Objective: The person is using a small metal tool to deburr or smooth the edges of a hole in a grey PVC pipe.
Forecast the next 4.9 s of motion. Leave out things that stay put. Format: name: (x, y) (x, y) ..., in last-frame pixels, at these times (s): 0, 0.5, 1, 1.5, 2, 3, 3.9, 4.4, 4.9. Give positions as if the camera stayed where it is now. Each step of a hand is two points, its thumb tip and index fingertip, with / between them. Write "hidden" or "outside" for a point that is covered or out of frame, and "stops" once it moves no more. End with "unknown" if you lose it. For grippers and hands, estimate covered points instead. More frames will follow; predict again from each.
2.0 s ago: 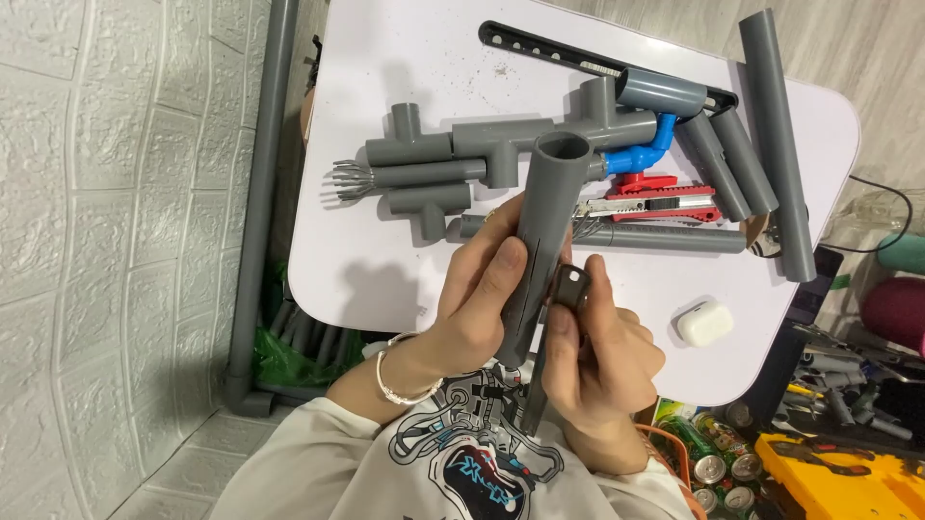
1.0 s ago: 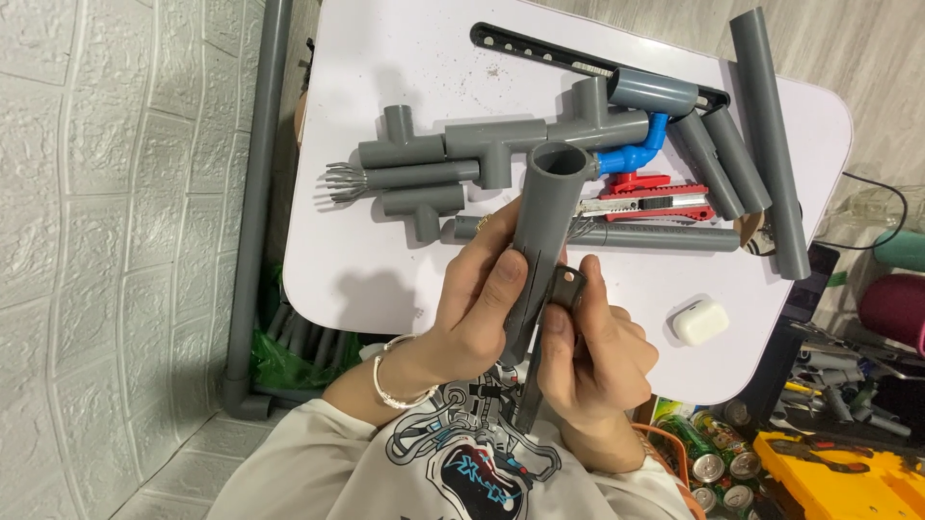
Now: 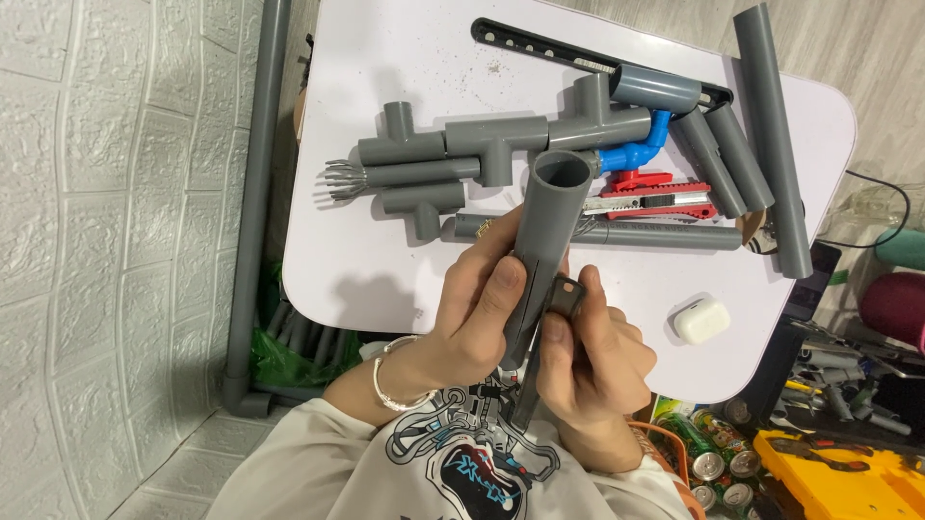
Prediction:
grey PVC pipe with cut slot: (536, 263) (534, 265) (531, 269) (531, 271) (529, 274) (525, 268) (524, 277) stops
small flat metal tool: (542, 352) (540, 354) (538, 353) (537, 354) (536, 354) (535, 350) (538, 359) (533, 366) (535, 369)
left hand: (514, 259)/(557, 200) (508, 258)/(556, 218) (512, 275)/(551, 251) (513, 275)/(548, 253) (509, 282)/(548, 230) (505, 271)/(541, 220) (532, 299)/(541, 209) (516, 290)/(550, 268) (519, 291)/(552, 269)
right hand: (568, 314)/(592, 270) (570, 315)/(595, 276) (559, 312)/(596, 285) (561, 312)/(600, 285) (561, 315)/(598, 287) (556, 305)/(588, 277) (563, 311)/(594, 278) (552, 317)/(585, 288) (555, 322)/(587, 293)

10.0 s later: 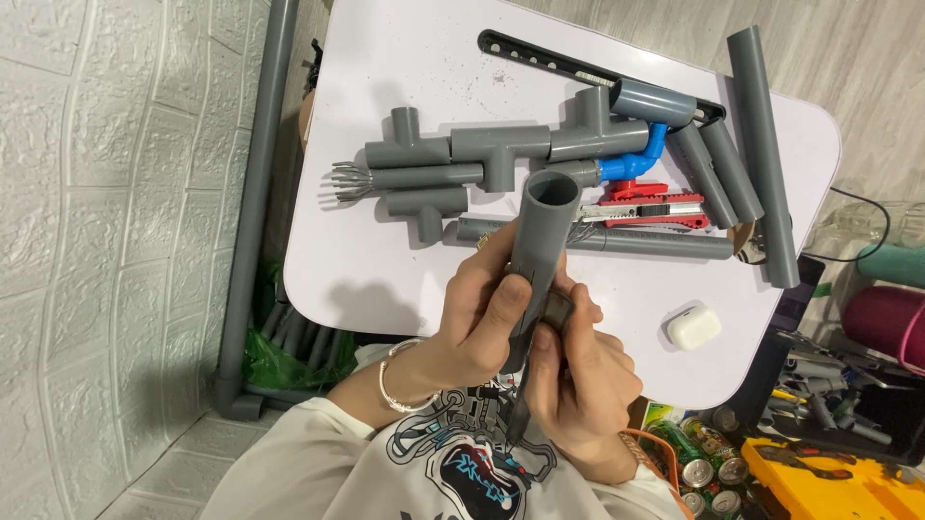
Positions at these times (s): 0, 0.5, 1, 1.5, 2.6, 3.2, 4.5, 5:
small flat metal tool: (533, 368) (532, 368) (532, 364) (534, 366) (564, 376) (544, 361) (534, 357) (533, 357)
left hand: (520, 284)/(560, 263) (519, 288)/(557, 268) (517, 290)/(545, 285) (519, 289)/(549, 280) (507, 274)/(540, 185) (509, 254)/(549, 187) (510, 271)/(553, 221) (513, 271)/(551, 222)
right hand: (556, 322)/(587, 298) (554, 320)/(588, 300) (553, 318)/(590, 295) (553, 322)/(588, 297) (598, 337)/(644, 296) (563, 317)/(599, 286) (555, 312)/(587, 287) (556, 312)/(587, 286)

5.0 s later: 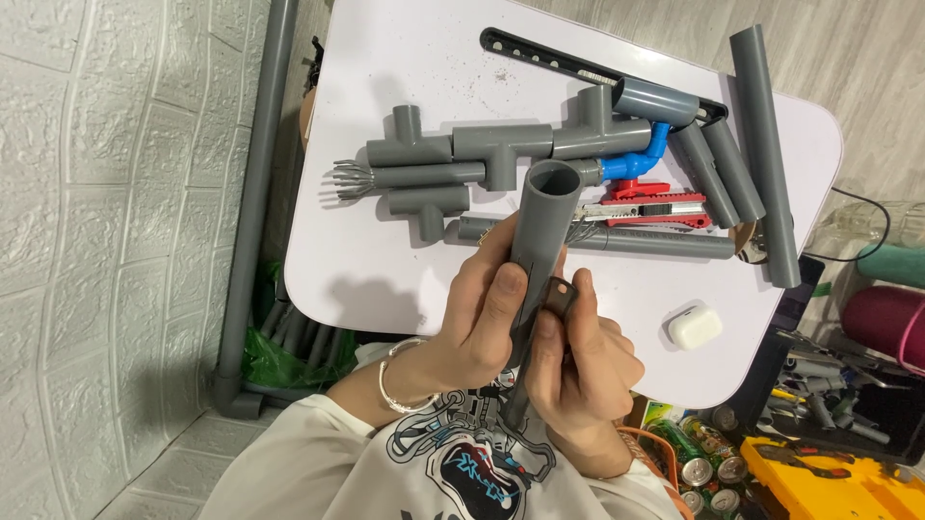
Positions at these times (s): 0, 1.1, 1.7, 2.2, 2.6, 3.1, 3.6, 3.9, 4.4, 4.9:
grey PVC pipe with cut slot: (533, 267) (530, 266) (531, 268) (538, 274) (548, 288) (555, 283) (552, 278) (547, 272) stops
small flat metal tool: (535, 355) (533, 351) (534, 359) (538, 359) (544, 369) (549, 371) (559, 370) (547, 365) stops
left hand: (516, 269)/(554, 220) (513, 273)/(546, 216) (513, 269)/(554, 227) (524, 283)/(561, 239) (535, 294)/(579, 239) (539, 286)/(578, 221) (535, 270)/(586, 228) (528, 263)/(576, 231) (528, 272)/(561, 215) (530, 275)/(560, 206)
right hand: (558, 310)/(589, 284) (553, 306)/(586, 277) (555, 315)/(590, 284) (561, 311)/(597, 286) (568, 317)/(611, 296) (573, 316)/(614, 295) (584, 320)/(628, 285) (565, 314)/(602, 282) stops

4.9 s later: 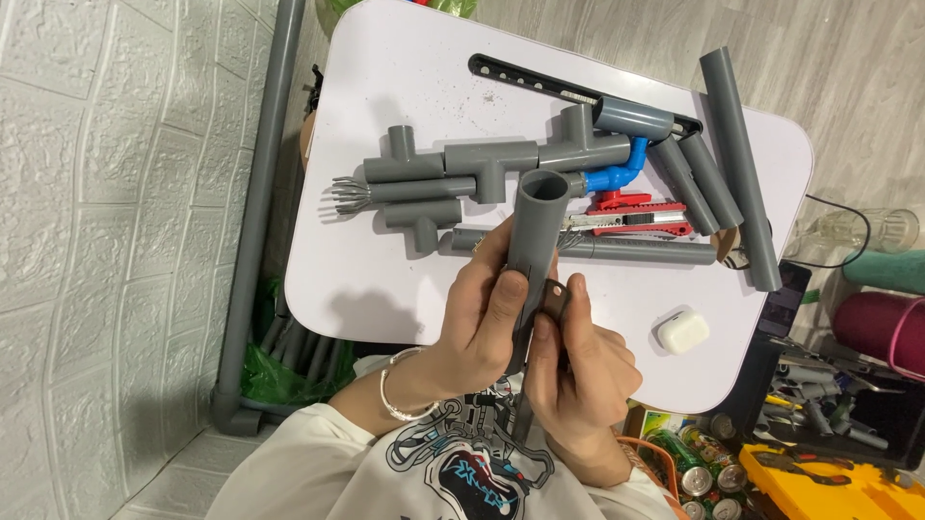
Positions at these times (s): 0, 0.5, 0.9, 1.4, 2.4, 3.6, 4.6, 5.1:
left hand: (516, 279)/(544, 215) (513, 276)/(542, 218) (511, 273)/(545, 224) (510, 275)/(539, 215) (507, 274)/(544, 228) (506, 280)/(541, 249) (507, 283)/(544, 263) (506, 280)/(543, 261)
right hand: (552, 313)/(583, 290) (549, 312)/(575, 289) (547, 311)/(572, 290) (546, 312)/(573, 293) (544, 312)/(568, 292) stops

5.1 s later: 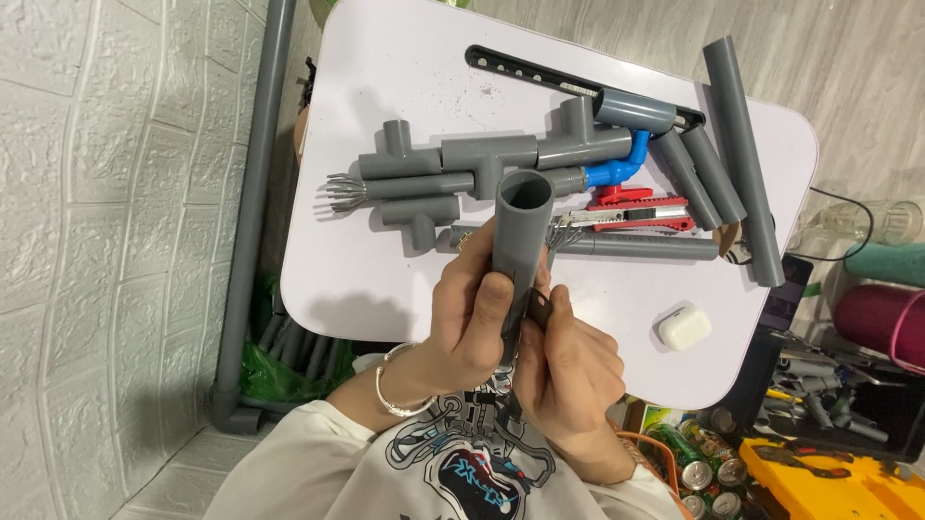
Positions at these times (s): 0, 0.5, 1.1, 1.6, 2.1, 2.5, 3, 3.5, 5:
small flat metal tool: (525, 358) (530, 358) (554, 372) (551, 367) (534, 365) (530, 359) stops
left hand: (502, 282)/(541, 260) (507, 282)/(547, 264) (500, 272)/(560, 235) (487, 269)/(558, 264) (498, 276)/(546, 214) (502, 275)/(543, 210) (514, 276)/(554, 214) (508, 275)/(544, 215) (504, 271)/(537, 214)
right hand: (539, 319)/(565, 297) (546, 310)/(573, 293) (585, 328)/(629, 300) (572, 320)/(607, 294) (550, 316)/(585, 296) (551, 313)/(582, 292) (551, 311)/(581, 291) (548, 310)/(579, 292) (545, 307)/(572, 286)

